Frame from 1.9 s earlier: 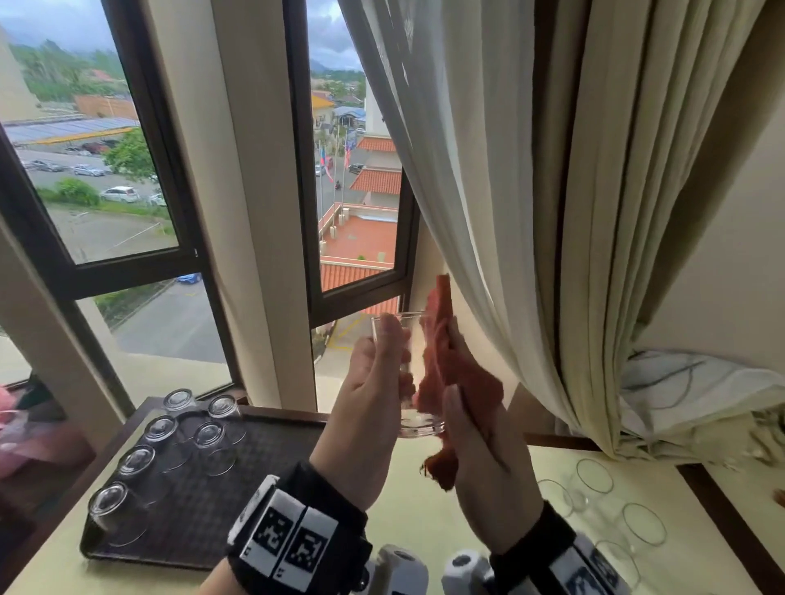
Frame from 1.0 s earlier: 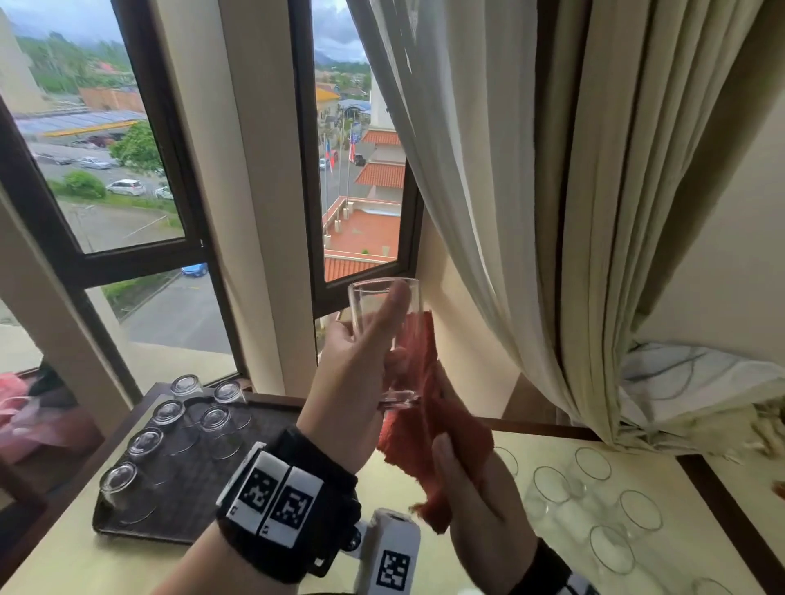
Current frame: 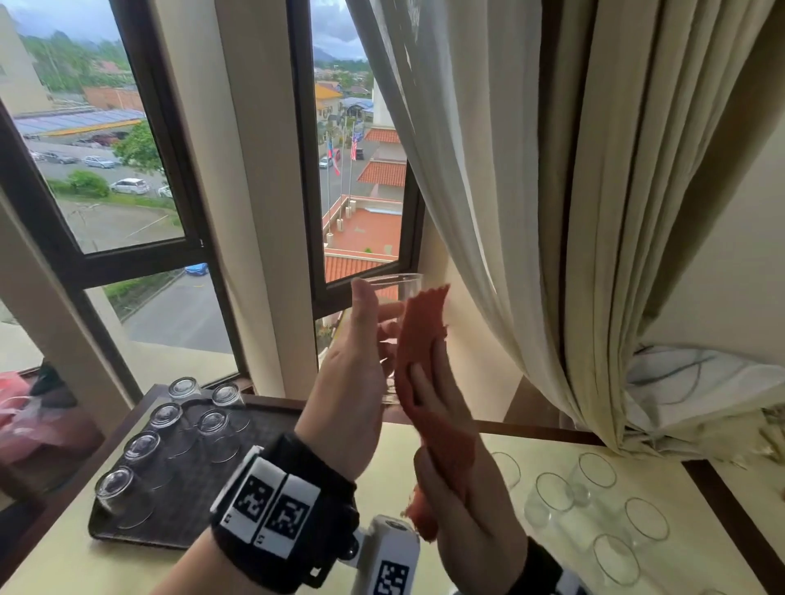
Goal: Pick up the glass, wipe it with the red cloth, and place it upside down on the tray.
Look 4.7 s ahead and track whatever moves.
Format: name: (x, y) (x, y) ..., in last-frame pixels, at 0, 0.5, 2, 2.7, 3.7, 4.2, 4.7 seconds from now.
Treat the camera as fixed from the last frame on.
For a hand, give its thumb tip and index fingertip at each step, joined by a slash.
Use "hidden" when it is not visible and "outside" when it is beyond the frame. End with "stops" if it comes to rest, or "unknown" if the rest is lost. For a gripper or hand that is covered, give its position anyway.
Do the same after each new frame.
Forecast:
red cloth: (429, 399) (424, 380) (459, 364) (459, 341) (450, 379) (425, 417) (422, 424)
clear drinking glass: (392, 337) (380, 339) (415, 356) (406, 347) (402, 350) (380, 343) (390, 340)
left hand: (355, 290)/(414, 313) (345, 279)/(412, 313) (375, 303)/(433, 330) (366, 288)/(422, 314) (359, 297)/(422, 334) (407, 311)/(413, 340) (364, 293)/(412, 317)
right hand: (417, 448)/(418, 367) (410, 423)/(410, 349) (453, 382)/(448, 324) (442, 372)/(443, 303) (443, 385)/(443, 325) (423, 424)/(420, 352) (413, 460)/(413, 382)

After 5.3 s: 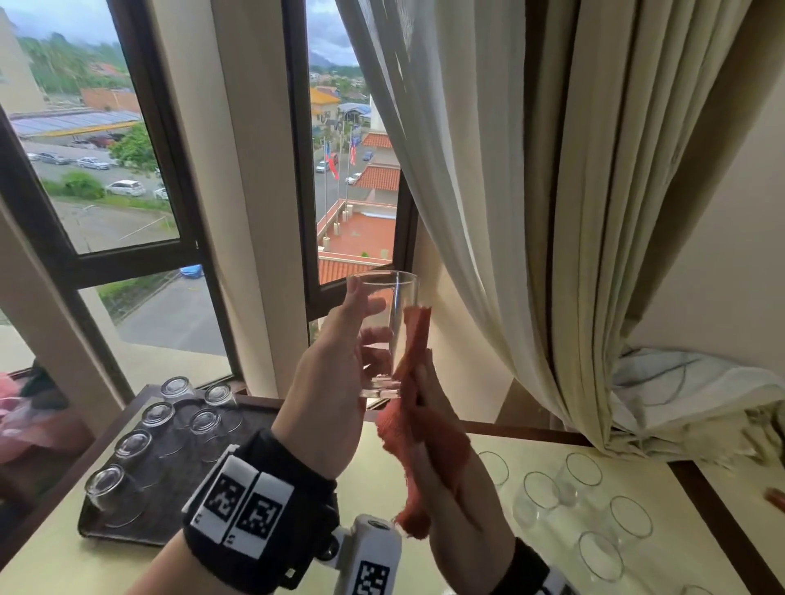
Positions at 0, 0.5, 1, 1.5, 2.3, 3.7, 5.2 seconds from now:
red cloth: (420, 420) (402, 413) (416, 363) (436, 351) (413, 444) (501, 381) (469, 365)
clear drinking glass: (385, 334) (366, 329) (377, 338) (382, 341) (371, 337) (431, 377) (417, 381)
left hand: (360, 287)/(400, 308) (371, 269)/(387, 297) (337, 292)/(411, 297) (336, 282)/(410, 310) (382, 292)/(402, 315) (458, 411)/(407, 337) (437, 402)/(385, 340)
right hand: (415, 433)/(416, 365) (397, 451)/(396, 374) (406, 417)/(407, 336) (412, 390)/(404, 329) (405, 471)/(398, 396) (503, 377)/(479, 336) (486, 329)/(449, 327)

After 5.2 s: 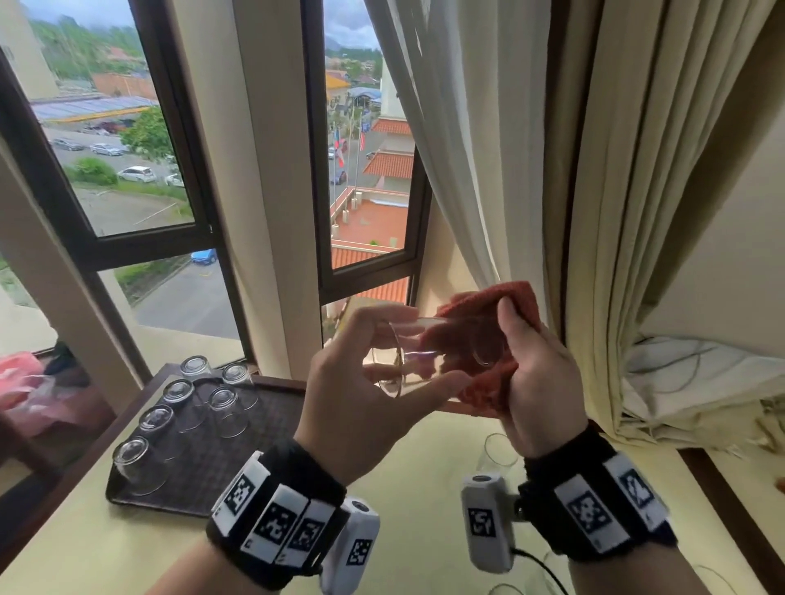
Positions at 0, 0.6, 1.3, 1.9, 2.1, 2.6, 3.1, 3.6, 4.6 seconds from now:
red cloth: (488, 341) (492, 334) (463, 357) (433, 347) (424, 347) (419, 361) (418, 350) (414, 338) (407, 357)
clear drinking glass: (439, 353) (440, 344) (411, 368) (417, 332) (427, 349) (394, 333) (388, 311) (410, 332) (395, 348)
left hand: (459, 374)/(408, 314) (459, 368)/(407, 313) (427, 353)/(430, 369) (422, 336)/(437, 341) (428, 359)/(436, 348) (407, 333)/(412, 335) (391, 309)/(399, 310) (420, 345)/(421, 344) (406, 374)/(407, 347)
right hand: (507, 305)/(468, 305) (500, 301)/(470, 298) (472, 341)/(459, 332) (405, 418)/(402, 372) (397, 429)/(383, 358) (430, 437)/(399, 403) (384, 431)/(388, 409) (383, 417)/(375, 348) (429, 357)/(401, 353)

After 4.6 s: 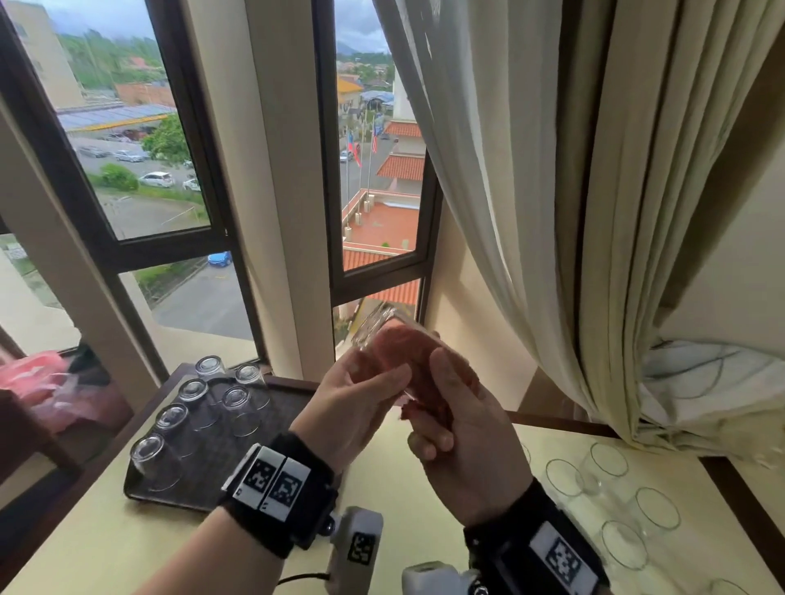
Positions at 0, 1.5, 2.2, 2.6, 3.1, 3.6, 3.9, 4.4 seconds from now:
red cloth: (415, 358) (283, 454) (312, 456) (431, 451) (651, 535) (628, 513) (598, 392) (499, 334)
clear drinking glass: (402, 350) (214, 439) (222, 437) stops
clear drinking glass: hidden hidden outside outside outside (501, 536) (517, 414) (454, 343)
left hand: (414, 375)/(415, 349) (228, 448)/(215, 417) (237, 447)/(217, 414) (327, 472)/(313, 468) outside/(534, 578) (531, 560)/(481, 494) (523, 394)/(508, 374) (434, 295)/(470, 302)
right hand: (437, 358)/(409, 354) (292, 453)/(265, 440) (321, 457)/(297, 450) (438, 447)/(438, 449) (658, 532)/(667, 544) (637, 502)/(640, 522) (591, 395)/(589, 380) (483, 387)/(489, 314)

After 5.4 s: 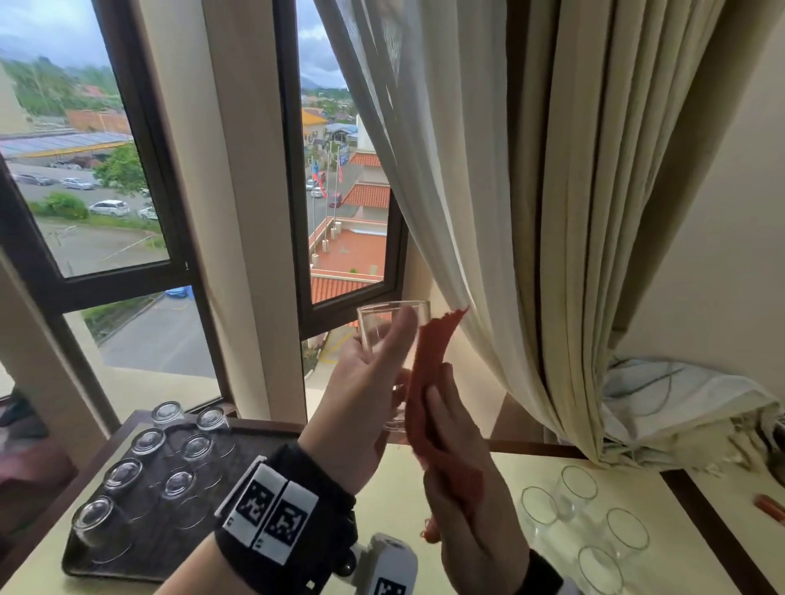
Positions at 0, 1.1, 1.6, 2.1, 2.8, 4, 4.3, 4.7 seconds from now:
red cloth: (435, 411) (423, 409) (411, 403) (436, 359) (415, 402) (405, 379) (452, 366) (424, 421)
clear drinking glass: (395, 362) (392, 356) (382, 347) (398, 365) (385, 344) (374, 360) (415, 381) (391, 365)
left hand: (410, 315)/(423, 334) (361, 311)/(408, 326) (365, 301)/(418, 325) (379, 313)/(421, 331) (349, 295)/(401, 321) (354, 312)/(414, 343) (377, 325)/(435, 371) (356, 311)/(409, 352)
right hand: (431, 464)/(436, 383) (412, 458)/(419, 383) (403, 464)/(400, 391) (417, 412)/(421, 340) (406, 457)/(401, 385) (407, 443)/(405, 366) (443, 379)/(442, 321) (420, 432)/(422, 367)

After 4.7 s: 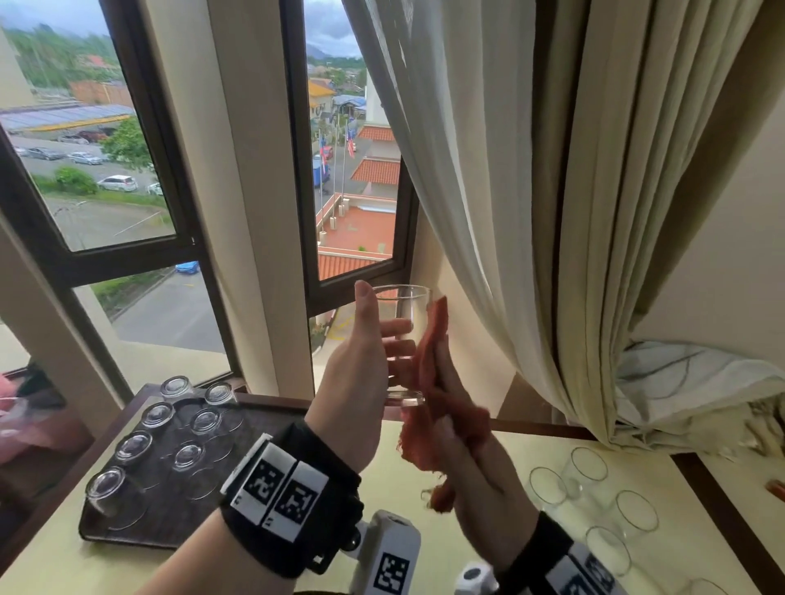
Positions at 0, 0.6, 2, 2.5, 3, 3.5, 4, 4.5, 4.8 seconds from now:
red cloth: (437, 405) (437, 383) (455, 360) (479, 340) (470, 336) (462, 342) (459, 360) (443, 375) (428, 341)
clear drinking glass: (401, 345) (404, 339) (407, 332) (429, 344) (421, 345) (411, 340) (422, 336) (398, 327) (388, 324)
left hand: (364, 286)/(420, 331) (415, 278)/(416, 333) (381, 274)/(440, 316) (400, 290)/(453, 323) (383, 295)/(437, 315) (371, 288)/(425, 307) (414, 286)/(441, 325) (357, 279)/(413, 303) (359, 282)/(419, 303)
right hand: (433, 416)/(435, 347) (440, 379)/(430, 344) (447, 401)/(446, 327) (458, 364)/(466, 293) (455, 349)/(458, 279) (447, 354)/(441, 299) (465, 350)/(445, 309) (442, 395)/(440, 327) (421, 389)/(414, 310)

